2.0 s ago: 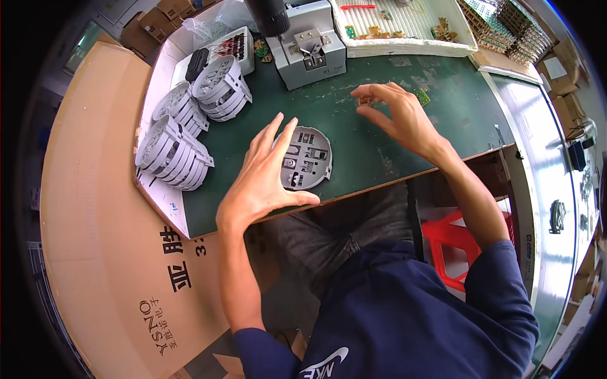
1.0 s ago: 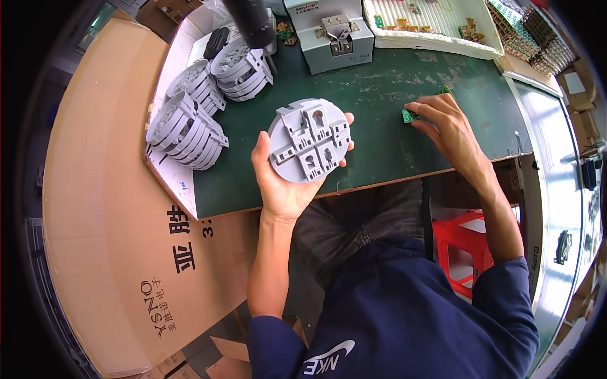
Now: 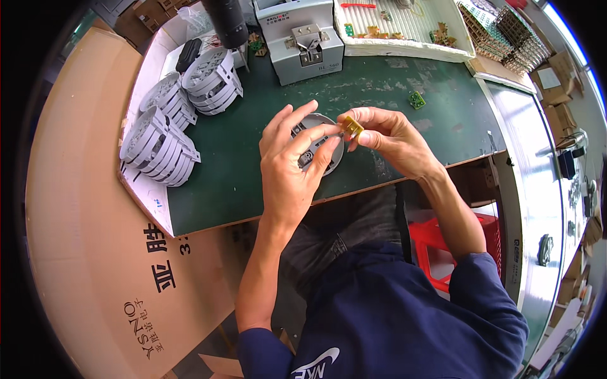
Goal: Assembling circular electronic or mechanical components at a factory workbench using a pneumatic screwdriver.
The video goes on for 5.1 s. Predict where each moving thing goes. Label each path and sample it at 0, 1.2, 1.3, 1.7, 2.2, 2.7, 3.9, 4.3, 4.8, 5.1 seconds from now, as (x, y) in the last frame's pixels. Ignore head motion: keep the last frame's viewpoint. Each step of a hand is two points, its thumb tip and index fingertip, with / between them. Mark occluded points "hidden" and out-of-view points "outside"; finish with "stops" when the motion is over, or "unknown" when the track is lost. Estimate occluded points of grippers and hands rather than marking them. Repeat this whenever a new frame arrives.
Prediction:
small green and tan circuit board: (352, 126) (298, 130) (297, 130) (300, 127) (301, 129) (301, 128) (302, 129) (301, 126) (299, 135) (299, 135)
black powered screwdriver: (224, 17) (224, 17) (224, 17) (224, 17) (250, 12) (293, 12) (259, 56) (255, 43) outside outside
left hand: (334, 142)/(329, 128) (334, 172)/(285, 122) (333, 173)/(287, 124) (331, 173)/(291, 130) (333, 178)/(292, 132) (334, 177)/(293, 131) (332, 177)/(294, 130) (329, 172)/(293, 127) (280, 160)/(234, 110) (151, 141)/(141, 114)
right hand: (358, 139)/(339, 121) (314, 132)/(296, 117) (311, 133)/(295, 116) (307, 89)/(303, 61) outside outside (236, 57)/(251, 44) (232, 76)/(238, 56) (247, 42)/(251, 15) (305, 131)/(314, 68)

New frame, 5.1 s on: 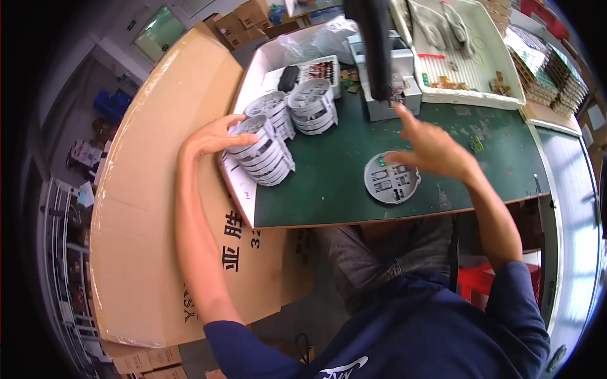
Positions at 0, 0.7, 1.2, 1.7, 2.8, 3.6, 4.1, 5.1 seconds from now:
round gray plastic housing: (392, 178) (569, 202) (536, 260) stops
round gray plastic housing: (249, 133) (255, 135) (357, 157) (349, 171) (384, 168) (384, 168) (384, 168) (390, 174)
small green and tan circuit board: (477, 145) (477, 145) (468, 143) (459, 141) (406, 165) (408, 173) (405, 176) (385, 155)
left hand: (255, 141)/(243, 118) (259, 166)/(246, 106) (319, 150)/(360, 132) (306, 157)/(361, 145) (415, 175)/(407, 152) (401, 178)/(401, 170) (397, 182)/(396, 174) (409, 193)/(375, 157)
right hand: (387, 161)/(398, 110) (574, 211)/(576, 191) (469, 150)/(473, 134) (461, 147)/(458, 132) (419, 172)/(406, 156) (409, 185)/(400, 165) (406, 189)/(396, 169) (392, 160)/(383, 144)

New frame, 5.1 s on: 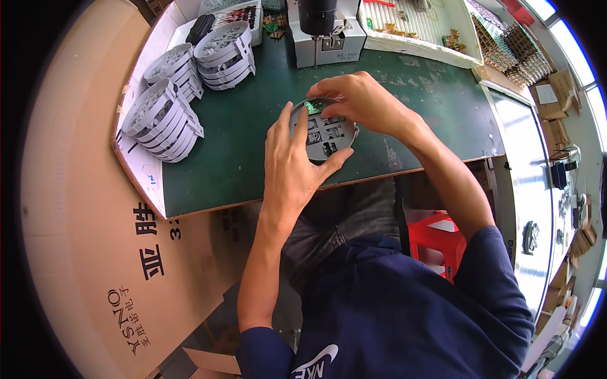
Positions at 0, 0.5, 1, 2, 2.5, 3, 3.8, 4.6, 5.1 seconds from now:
round gray plastic housing: (324, 131) (326, 131) (328, 130) (327, 134) (326, 133) (327, 134) (315, 133) (541, 195) (541, 195)
black powered screwdriver: (317, 14) (317, 14) (317, 14) (339, 4) (334, 21) (329, 24) outside outside outside
left hand: (348, 152)/(303, 110) (352, 155)/(309, 108) (352, 155)/(312, 107) (348, 158)/(308, 114) (349, 155)/(309, 110) (345, 155)/(312, 109) (333, 157)/(294, 104) (368, 155)/(367, 122) (105, 133)/(92, 107)
right hand: (324, 114)/(313, 95) outside outside outside (298, 4)/outside (293, 16)/(299, 19) (278, 37)/(295, 1) (520, 163)/(528, 155) (377, 40)/(395, 41)

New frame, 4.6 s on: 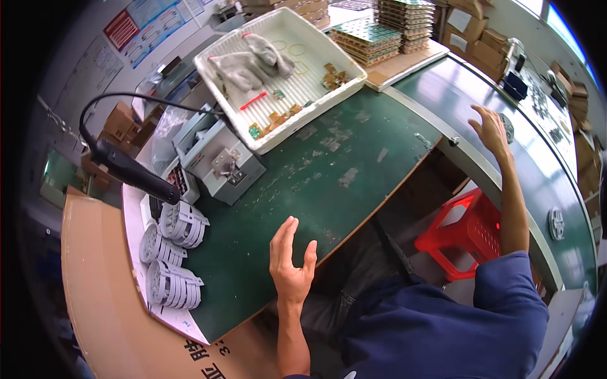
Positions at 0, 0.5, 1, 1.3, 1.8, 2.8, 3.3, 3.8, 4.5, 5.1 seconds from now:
round gray plastic housing: (158, 283) (158, 283) (159, 278) (159, 279) (219, 266) (250, 259) (247, 270) (241, 290) outside hidden
small green and tan circuit board: hidden hidden hidden (301, 93) (326, 138) (305, 177) (299, 183) (299, 189) (304, 189) (308, 189)
left hand: (312, 242)/(295, 221) (141, 309)/(122, 294) (172, 282)/(142, 265) (174, 275)/(150, 261) (244, 280)/(200, 236) (208, 271)/(243, 227) (204, 287)/(237, 240) (205, 312)/(232, 259) outside (184, 277)/(157, 269)
right hand: (470, 121)/(473, 106) (279, 126)/(296, 110) (296, 113)/(297, 104) (301, 91)/(299, 88) (327, 137)/(325, 134) (305, 178)/(293, 173) (301, 185)/(291, 178) (300, 185)/(292, 187) (311, 167)/(300, 165) (317, 191)/(300, 183)

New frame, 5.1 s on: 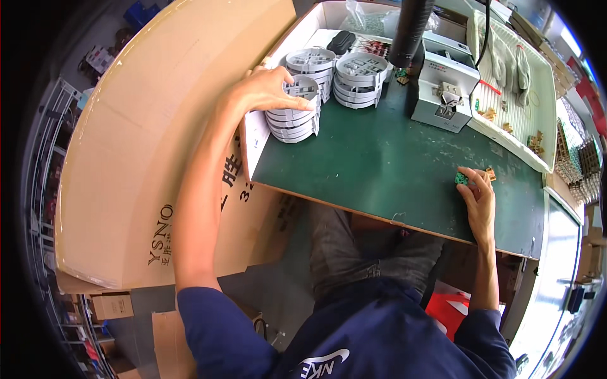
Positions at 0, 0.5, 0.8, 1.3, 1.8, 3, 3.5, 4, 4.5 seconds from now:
round gray plastic housing: (294, 94) (313, 122) (368, 155) (410, 166) (423, 165) stops
small green and tan circuit board: (461, 178) (463, 177) (460, 172) (466, 170) (454, 182) (440, 182) (417, 148) stops
left hand: (309, 112)/(282, 81) (274, 108)/(324, 86) (328, 134)/(383, 131) (417, 186)/(411, 143) (450, 186)/(441, 170) (429, 192)/(423, 171) (429, 192)/(406, 141) stops
right hand: (463, 186)/(462, 169) (463, 186)/(464, 172) (461, 181)/(461, 166) (463, 180)/(463, 161) (451, 196)/(450, 170) (438, 194)/(436, 173) (420, 154)/(419, 138) (426, 154)/(425, 139) (469, 55)/(452, 40)

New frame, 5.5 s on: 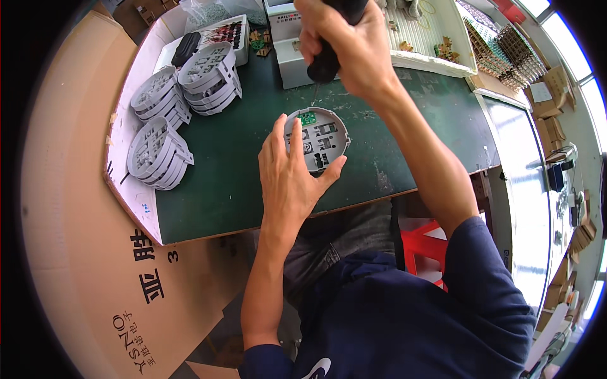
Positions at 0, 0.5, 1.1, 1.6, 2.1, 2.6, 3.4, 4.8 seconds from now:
round gray plastic housing: (316, 139) (318, 139) (318, 137) (331, 143) (535, 166) (537, 225) (537, 225) hidden
round gray plastic housing: (148, 145) (148, 145) (148, 145) (148, 145) (146, 143) (124, 141) (278, 162) hidden
small green and tan circuit board: (406, 104) (406, 104) (406, 104) (406, 104) (406, 104) (406, 104) (396, 107) (395, 114)
black powered screwdriver: (340, 24) (323, 33) (304, 32) (274, 3) stops
left hand: (342, 159)/(295, 122) (343, 159)/(295, 121) (341, 160)/(297, 121) (343, 162)/(297, 110) (160, 152)/(138, 126) (141, 158)/(123, 121) (218, 148)/(289, 126) outside/(213, 359)
right hand: outside (284, 27)/(286, 19) (265, 51)/(270, 38) (311, 124)/(312, 79) (535, 172)/(537, 156) (417, 112)/(419, 91) (398, 114)/(396, 98) (400, 120)/(394, 107)

